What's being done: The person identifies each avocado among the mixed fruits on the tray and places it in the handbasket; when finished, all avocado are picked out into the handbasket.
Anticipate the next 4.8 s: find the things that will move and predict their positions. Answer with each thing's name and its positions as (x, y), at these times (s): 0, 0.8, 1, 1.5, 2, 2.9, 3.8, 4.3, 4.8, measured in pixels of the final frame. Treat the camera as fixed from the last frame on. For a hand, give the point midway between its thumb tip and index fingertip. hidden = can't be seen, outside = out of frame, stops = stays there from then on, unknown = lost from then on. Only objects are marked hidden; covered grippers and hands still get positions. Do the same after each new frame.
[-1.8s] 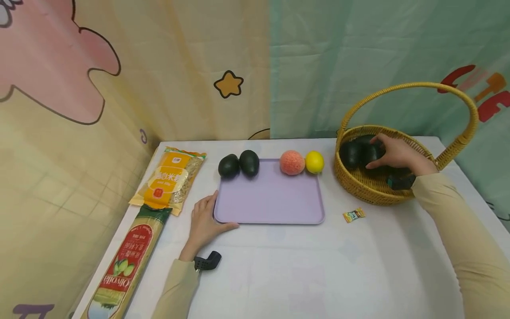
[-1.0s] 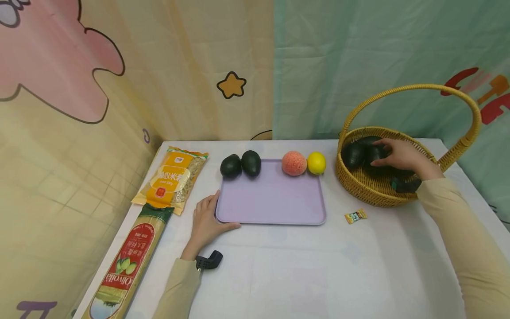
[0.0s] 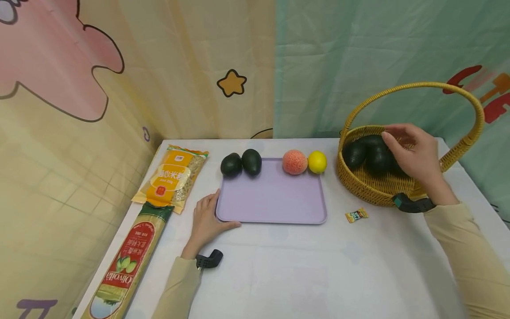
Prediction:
dark green avocado: (252, 161) (252, 161) (252, 161) (252, 161) (251, 162) (253, 163) (255, 165) (257, 157) (271, 145)
right hand: (385, 132) (294, 149) (277, 151) (252, 154) (247, 156) (247, 159) (250, 160) (254, 151) (270, 138)

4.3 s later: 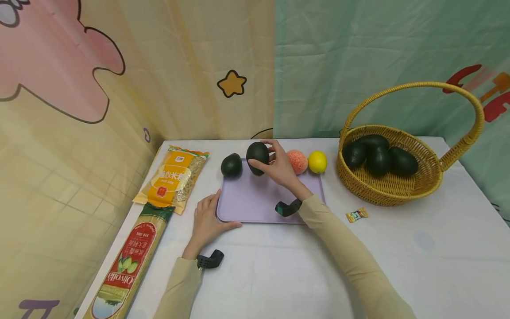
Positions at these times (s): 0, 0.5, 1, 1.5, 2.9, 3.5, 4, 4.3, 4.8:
dark green avocado: (257, 158) (271, 145) (304, 136) (355, 141) (367, 165) (367, 167) (366, 169) (366, 169) (363, 172)
right hand: (254, 151) (271, 138) (306, 130) (358, 131) (364, 165) (364, 167) (363, 166) (363, 164) (367, 156)

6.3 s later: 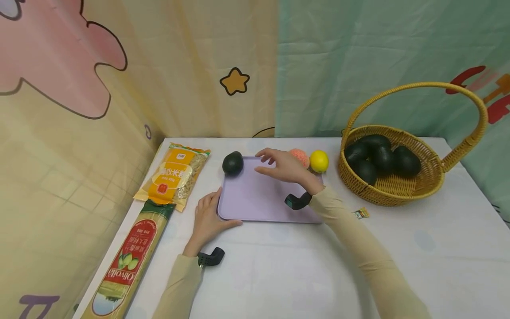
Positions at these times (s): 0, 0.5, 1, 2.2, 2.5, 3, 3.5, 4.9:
dark green avocado: (233, 163) (233, 163) (232, 164) (236, 169) (242, 166) (260, 152) (293, 136) (399, 149)
right hand: (254, 164) (235, 159) (226, 159) (230, 165) (236, 162) (257, 146) (295, 131) (406, 136)

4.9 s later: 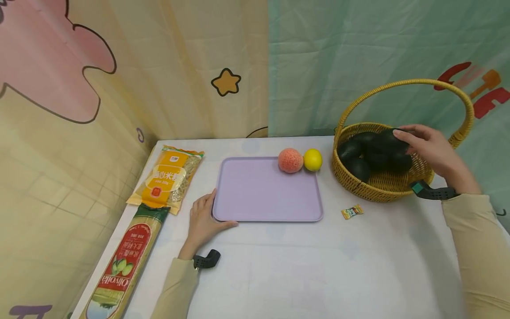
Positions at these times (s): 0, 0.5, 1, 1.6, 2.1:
dark green avocado: (390, 146) (396, 158) (388, 173) (391, 179) (391, 179)
right hand: (397, 133) (398, 147) (392, 161) (395, 166) (397, 165)

